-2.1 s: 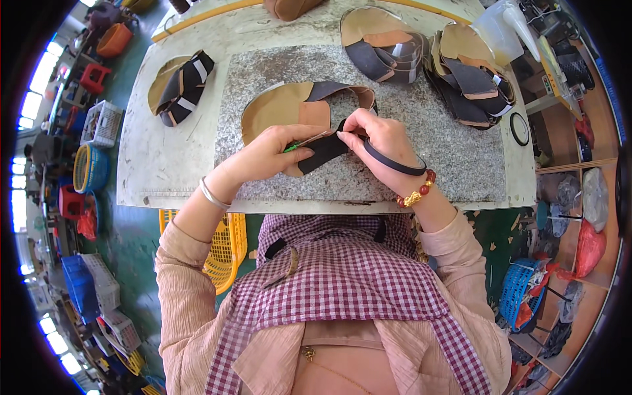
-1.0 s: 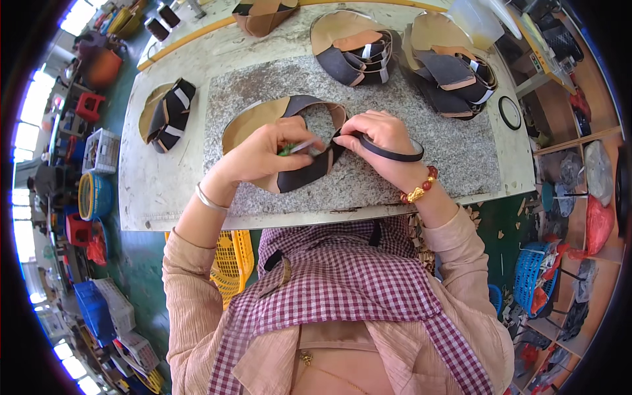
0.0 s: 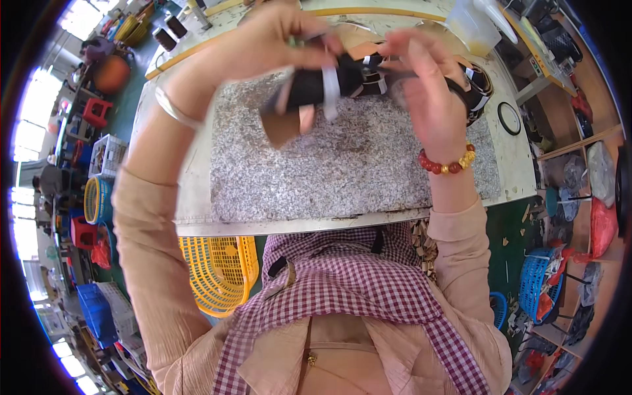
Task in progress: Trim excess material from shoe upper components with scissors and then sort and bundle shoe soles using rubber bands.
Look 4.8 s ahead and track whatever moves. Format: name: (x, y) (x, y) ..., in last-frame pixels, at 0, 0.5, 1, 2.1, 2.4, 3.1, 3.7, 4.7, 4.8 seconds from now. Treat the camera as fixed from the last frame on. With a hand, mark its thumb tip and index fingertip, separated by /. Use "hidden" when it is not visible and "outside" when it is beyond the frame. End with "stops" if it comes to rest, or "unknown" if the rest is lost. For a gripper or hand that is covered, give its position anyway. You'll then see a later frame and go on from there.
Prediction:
green-handled thread snips: (308, 41) (280, 181) (284, 181) (297, 176) (303, 175) (296, 164) (258, 113) (146, 94) (157, 79)
thin roll of black tape: (434, 91) (356, 207) (370, 194) (379, 161) (372, 179) (380, 179) (379, 182) outside outside
tan and black shoe upper: (314, 89) (303, 131) (303, 140) (302, 146) (299, 152) (301, 154) (293, 157) (174, 115) (174, 115)
tan and black shoe upper: (360, 51) (360, 51) (360, 51) (360, 51) (360, 51) (360, 51) (360, 51) (362, 9) outside
left hand: (325, 67)/(331, 58) (280, 196)/(284, 178) (290, 193)/(290, 184) (301, 189)/(310, 180) (310, 190)/(315, 181) (290, 178)/(293, 166) (265, 128)/(259, 117) (157, 97)/(152, 94) (168, 80)/(163, 75)
right hand: (407, 48)/(401, 37) (307, 197)/(306, 191) (325, 177)/(325, 171) (331, 171)/(336, 164) (330, 171)/(334, 166) (337, 174)/(336, 169) (339, 173)/(336, 169) outside outside

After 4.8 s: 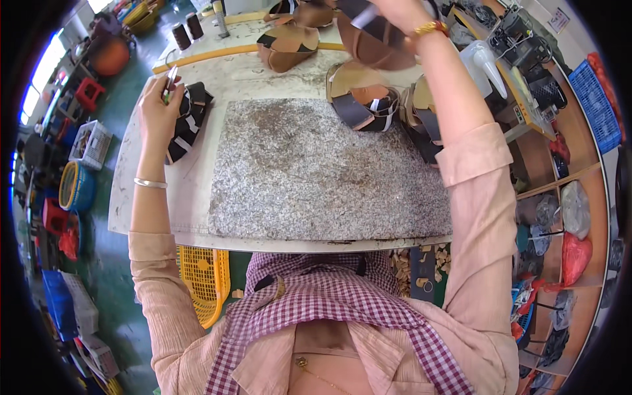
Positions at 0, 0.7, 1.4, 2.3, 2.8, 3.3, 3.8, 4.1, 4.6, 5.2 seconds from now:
green-handled thread snips: (170, 84) (285, 199) (286, 179) (284, 176) (285, 183) (302, 180) (307, 169) (310, 174) (330, 155) (283, 198)
thin roll of black tape: (420, 8) (372, 213) (368, 174) (364, 181) (358, 183) (379, 178) (372, 181) (391, 162) (388, 161) (347, 236)
tan and black shoe upper: (378, 35) (273, 172) (284, 164) (283, 168) (286, 168) (289, 167) (289, 167) (292, 169) (298, 175) (314, 164)
left hand: (181, 88)/(177, 81) (283, 220)/(291, 202) (292, 196)/(299, 185) (289, 190)/(295, 170) (294, 194)/(298, 186) (305, 191)/(311, 180) (314, 182)/(321, 167) (316, 187)/(324, 173) (336, 164)/(343, 158) (276, 205)/(284, 201)
right hand: (374, 1)/outside (323, 209)/(319, 194) (326, 181)/(326, 182) (327, 186)/(327, 181) (322, 180)/(324, 176) (343, 183)/(345, 177) (334, 168)/(337, 161) (357, 159)/(359, 155) (350, 152)/(355, 146) (312, 204)/(309, 194)

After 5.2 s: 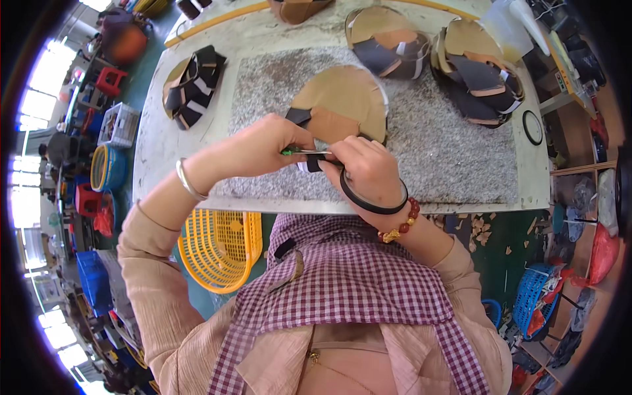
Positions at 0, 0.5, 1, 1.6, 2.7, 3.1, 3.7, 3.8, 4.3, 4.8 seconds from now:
green-handled thread snips: (301, 152) (301, 157) (304, 157) (314, 170) (304, 166) (309, 151) (295, 87) (302, 99) (136, 95) (143, 60)
thin roll of black tape: (373, 199) (379, 190) (392, 194) (378, 191) (384, 166) (382, 185) (388, 183) (388, 179) (443, 91) outside
tan and black shoe upper: (338, 114) (329, 120) (328, 121) (326, 121) (317, 141) (315, 144) (312, 144) (309, 148) (190, 78) (190, 78)
tan and black shoe upper: (386, 42) (386, 42) (386, 42) (386, 42) (386, 42) (386, 42) (386, 42) (386, 42) (383, 41) outside
left hand: (294, 160)/(303, 156) (297, 171)/(308, 162) (300, 171)/(315, 157) (308, 174)/(312, 167) (309, 184)/(312, 178) (285, 153)/(307, 139) (298, 105)/(294, 89) (300, 118)/(296, 103) (147, 92)/(142, 91) (157, 55)/(151, 50)
right hand: (336, 160)/(331, 149) (334, 169)/(335, 161) (345, 173)/(348, 170) (341, 165)/(345, 159) (340, 167)/(342, 160) (343, 174)/(344, 171) (342, 171)/(343, 167) (348, 171)/(349, 167) (405, 78)/(409, 74) outside

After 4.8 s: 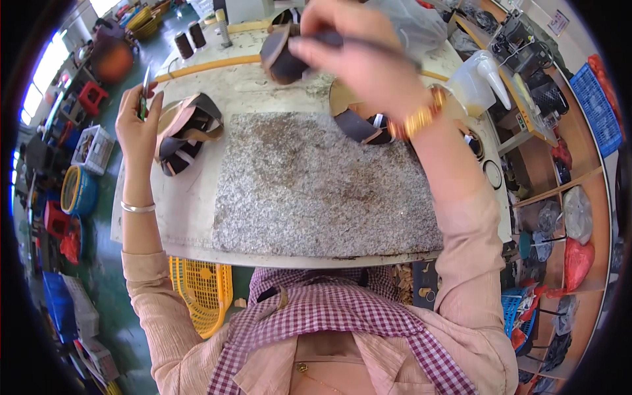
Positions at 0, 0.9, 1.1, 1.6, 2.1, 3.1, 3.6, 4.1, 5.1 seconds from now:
green-handled thread snips: (145, 96) (296, 213) (303, 189) hidden hidden hidden hidden hidden hidden
thin roll of black tape: (380, 49) (392, 199) (409, 180) (386, 130) (356, 124) (347, 107) (359, 170) stops
tan and black shoe upper: (294, 51) (290, 188) (313, 185) (304, 146) (289, 155) (280, 175) (262, 178) (265, 171) (267, 168)
left hand: (160, 95)/(154, 87) (302, 220)/(290, 211) (313, 203)/(303, 195) (269, 107)/(278, 112) (260, 128)/(253, 142) (240, 158)/(228, 187) (222, 155)/(215, 188) (216, 149)/(219, 161) (226, 154)/(228, 159)
right hand: (301, 49)/(312, 40) (359, 203)/(362, 193) (370, 193)/(375, 183) (381, 83)/(371, 83) (350, 77)/(341, 79) (305, 94)/(300, 96) (322, 156)/(321, 152) (327, 159)/(329, 152) (329, 158)/(331, 151)

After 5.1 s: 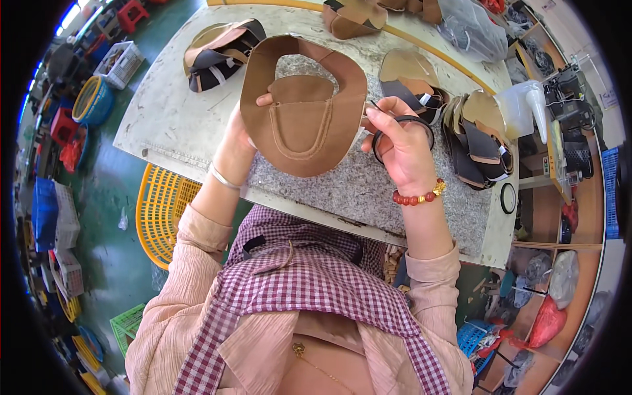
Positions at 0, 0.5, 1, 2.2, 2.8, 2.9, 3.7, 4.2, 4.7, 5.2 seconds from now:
green-handled thread snips: hidden hidden (317, 150) (325, 117) (322, 129) (323, 131) (344, 135) (360, 127) (405, 83) (330, 161)
thin roll of black tape: (403, 138) (408, 140) (429, 181) (382, 150) (408, 160) (408, 163) (419, 153) (432, 156) (475, 138) (385, 209)
tan and black shoe upper: (303, 107) (304, 94) (321, 107) (319, 111) (321, 111) (324, 114) (328, 120) (328, 123) (371, 98) (362, 133)
left hand: (262, 84)/(264, 87) (257, 70)/(265, 72) (341, 165)/(343, 157) (317, 141)/(323, 139) (323, 152)/(331, 145) (323, 151)/(330, 147) (345, 146)/(358, 136) (362, 147)/(373, 135) (400, 102)/(409, 95) (312, 169)/(322, 160)
right hand: (374, 113)/(376, 108) (380, 113)/(381, 105) (458, 162)/(412, 118) (336, 144)/(341, 149) (371, 146)/(376, 146) (370, 144)/(376, 142) (383, 137)/(387, 132) (393, 142)/(398, 136) (435, 106)/(434, 93) (354, 191)/(355, 181)

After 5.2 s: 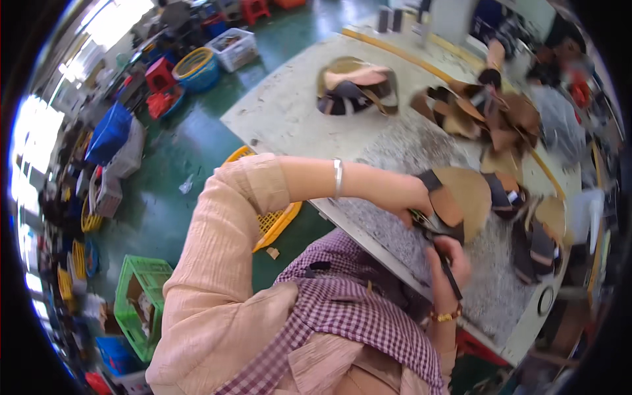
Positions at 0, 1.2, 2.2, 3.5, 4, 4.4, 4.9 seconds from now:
green-handled thread snips: (420, 219) (445, 230) (467, 216) (441, 166) (409, 152) (363, 134) hidden
thin roll of black tape: (449, 275) (465, 261) (468, 260) (509, 221) (487, 218) hidden hidden
tan and black shoe upper: (454, 204) (461, 212) (458, 216) (427, 199) (340, 37) (303, 59) hidden
left hand: (404, 221)/(414, 216) (409, 228)/(418, 220) (426, 212)/(439, 208) (438, 191)/(435, 183) (398, 108)/(395, 98) (274, 212)/(272, 190) (152, 255)/(159, 256)
right hand: (430, 252)/(433, 243) (444, 236)/(448, 232) (450, 237)/(454, 236) (489, 245)/(484, 226) (489, 213)/(487, 200) (285, 206)/(276, 188) (171, 221)/(180, 217)

